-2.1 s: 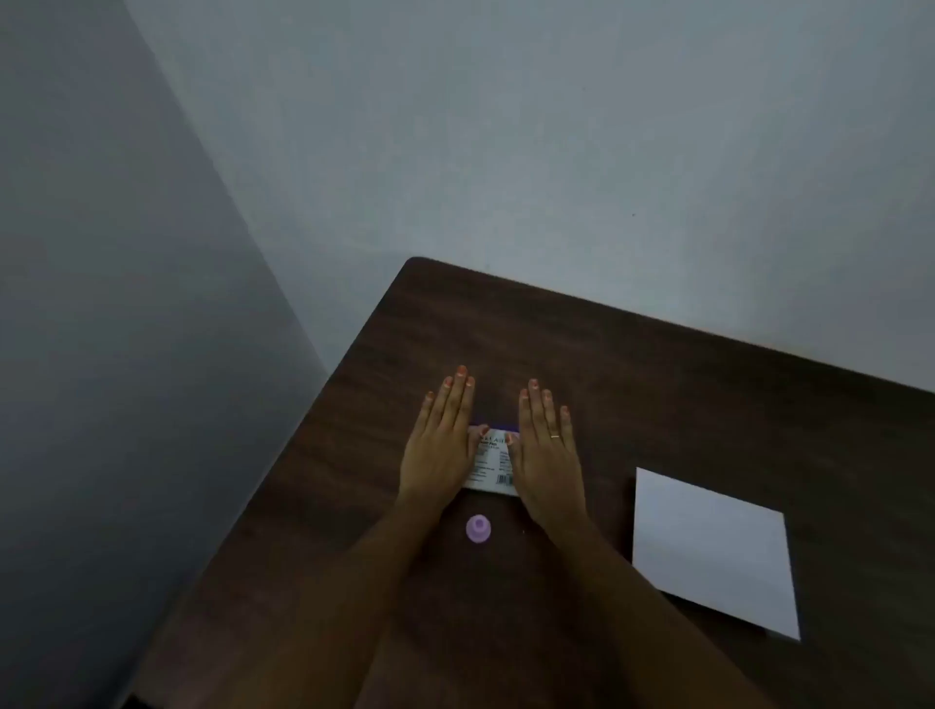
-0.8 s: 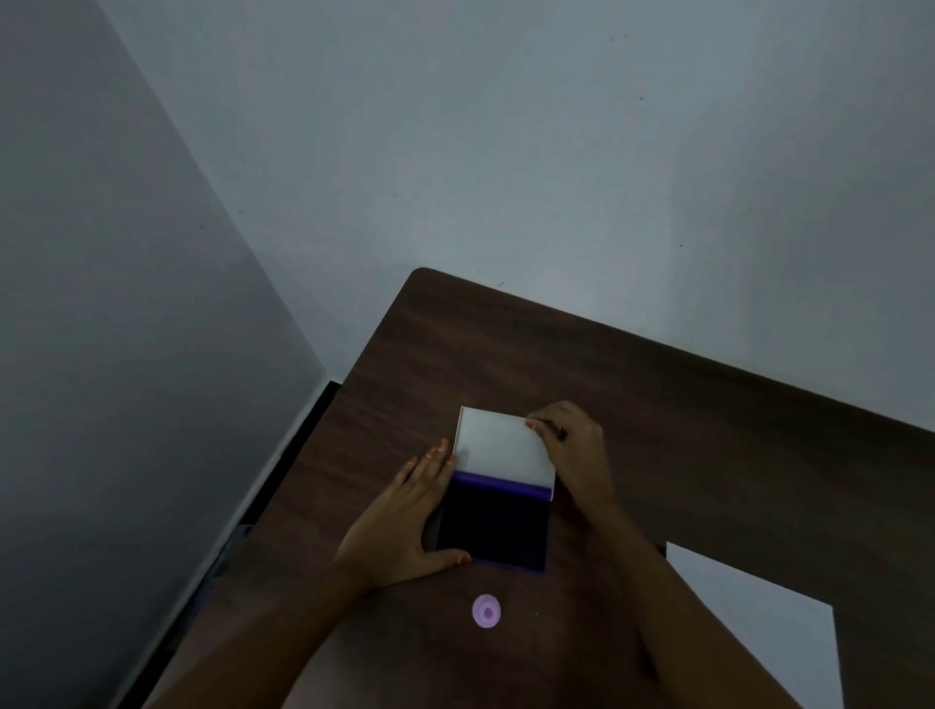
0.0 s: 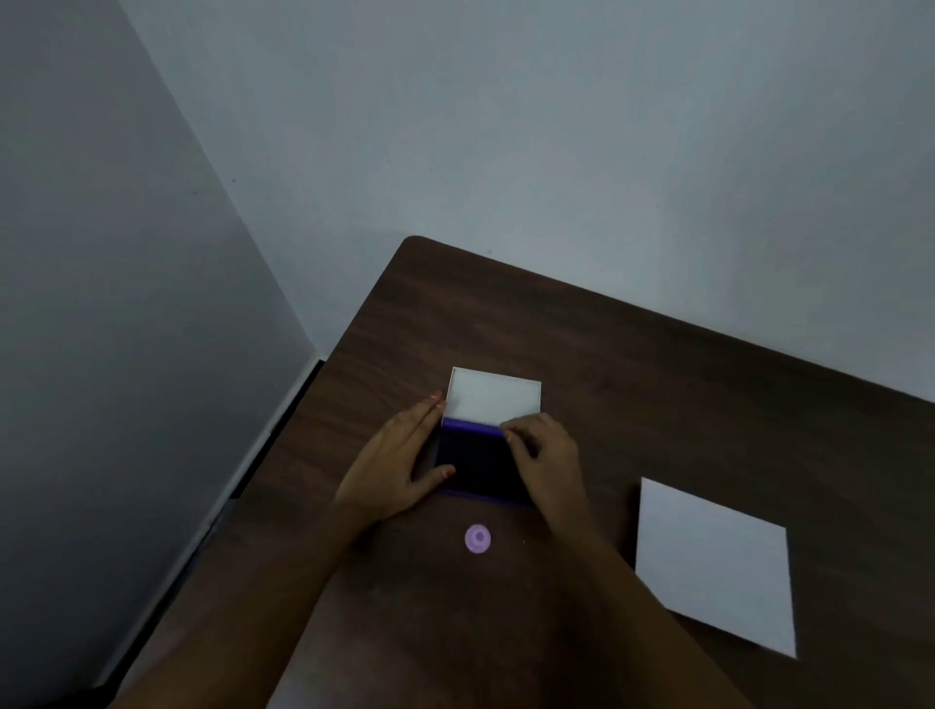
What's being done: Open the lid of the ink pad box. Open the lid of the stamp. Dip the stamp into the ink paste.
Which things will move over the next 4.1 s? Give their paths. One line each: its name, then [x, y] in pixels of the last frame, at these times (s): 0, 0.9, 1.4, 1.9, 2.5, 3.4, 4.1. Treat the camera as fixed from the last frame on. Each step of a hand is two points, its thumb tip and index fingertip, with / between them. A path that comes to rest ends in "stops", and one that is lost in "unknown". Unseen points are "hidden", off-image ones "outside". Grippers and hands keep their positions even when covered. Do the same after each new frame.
small lilac stamp: [478, 538] [509, 533] [528, 538] [573, 495] [487, 450] [468, 445] [537, 427]
round stamp cap with yellow smiley: hidden [494, 536] [493, 529] [480, 549] stops
left hand: [454, 464]/[443, 394] [495, 558]/[492, 523] [500, 548]/[499, 528] [490, 552]/[489, 524] [474, 494]/[435, 414] [475, 494]/[439, 420] [465, 477]/[437, 416]
right hand: [509, 435]/[501, 426] [508, 534]/[502, 537] [525, 542]/[515, 532] [572, 517]/[552, 486] [486, 447]/[484, 439] [464, 443]/[469, 428] [537, 430]/[531, 423]

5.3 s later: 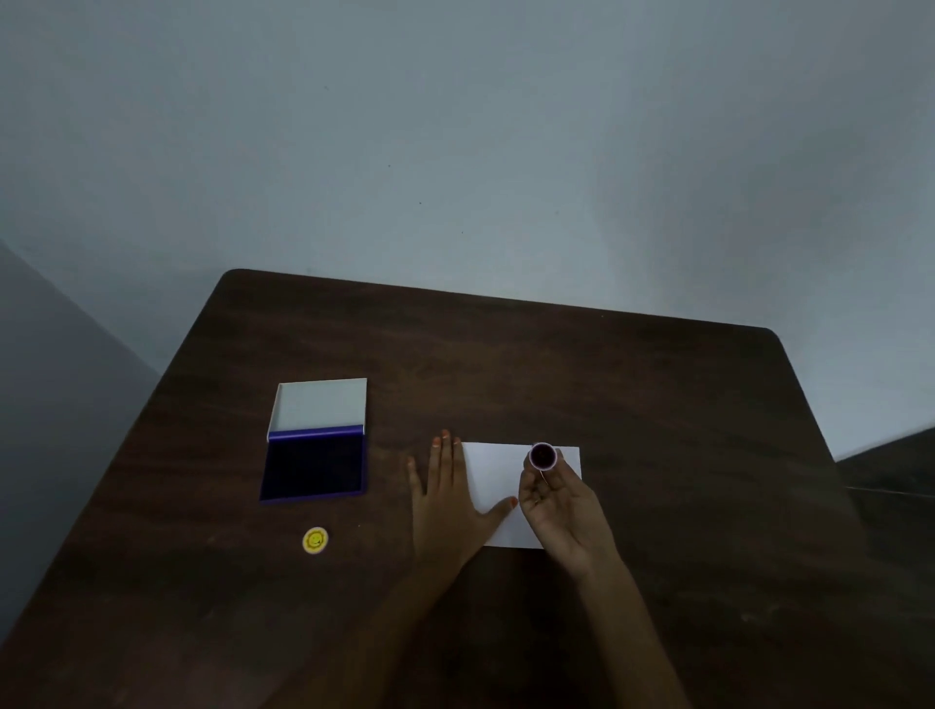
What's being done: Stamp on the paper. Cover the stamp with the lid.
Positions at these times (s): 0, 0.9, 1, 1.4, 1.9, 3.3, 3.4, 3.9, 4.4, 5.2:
small lilac stamp: [542, 458] [481, 447] [481, 448] [478, 454] [477, 454] [533, 424] [532, 430] [476, 470] [372, 522] [346, 498]
round stamp cap with yellow smiley: [314, 539] [314, 539] [314, 539] [314, 539] [314, 539] [314, 539] [314, 539] [314, 539] [314, 541] [305, 512]
left hand: [513, 493]/[450, 431] [515, 501]/[455, 432] [513, 502]/[454, 433] [507, 507]/[456, 437] [502, 507]/[435, 432] [510, 509]/[447, 447] [509, 506]/[447, 446] [382, 492]/[371, 458] [311, 554]/[306, 509] [291, 515]/[308, 497]
right hand: [546, 456]/[531, 450] [471, 446]/[483, 438] [471, 447]/[486, 441] [467, 447]/[492, 445] [471, 455]/[496, 452] [533, 427]/[526, 429] [534, 432]/[527, 435] [480, 472]/[473, 460] [366, 534]/[367, 508] [345, 505]/[340, 489]

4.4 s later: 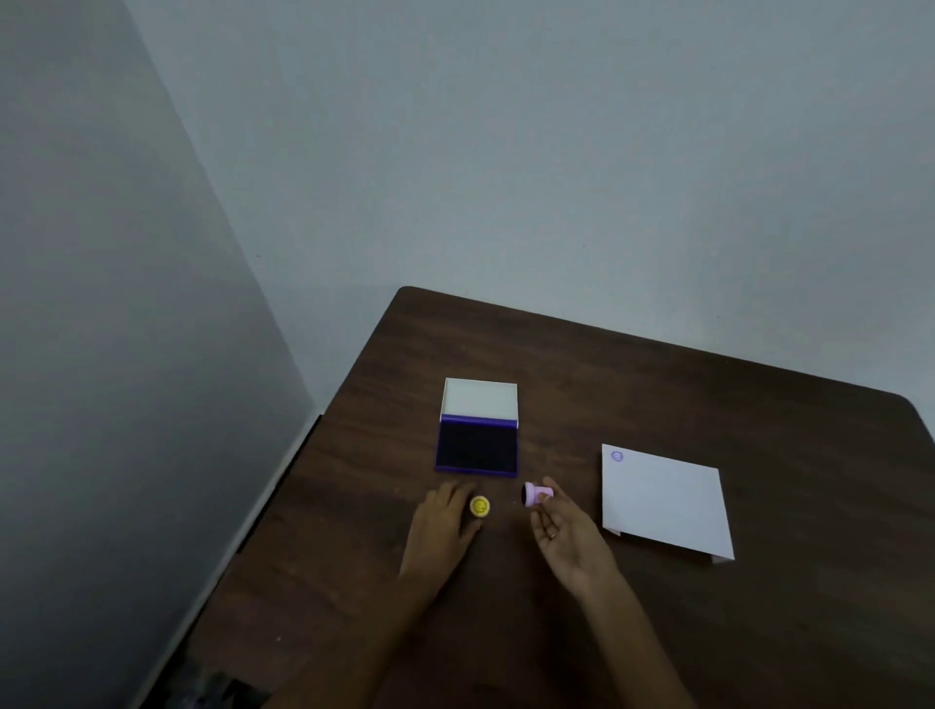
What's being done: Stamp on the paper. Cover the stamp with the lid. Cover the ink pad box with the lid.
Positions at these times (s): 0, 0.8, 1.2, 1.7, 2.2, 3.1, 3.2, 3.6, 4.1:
white hinged ink pad lid: [481, 399] [481, 399] [481, 399] [481, 399] [481, 399] [481, 397] [480, 396] [483, 391] [480, 429]
small lilac stamp: [536, 494] [525, 466] [518, 451] [514, 449] [483, 477] [471, 494] stops
round stamp cap with yellow smiley: [479, 506] [496, 470] [500, 457] [502, 456] hidden hidden hidden hidden hidden
left hand: [480, 514]/[476, 477] [493, 467]/[496, 459] [500, 450]/[508, 445] [503, 450]/[509, 441] [424, 433]/[441, 436] [441, 384]/[435, 378] [447, 380]/[442, 376] [446, 371]/[438, 366] [429, 444]/[442, 425]
right hand: [537, 500]/[532, 482] [530, 469]/[522, 458] [518, 450]/[517, 436] [504, 451]/[512, 436] [478, 471]/[476, 466] [518, 385]/[526, 382] [512, 381]/[518, 379] [524, 372]/[532, 365] [523, 455]/[514, 428]

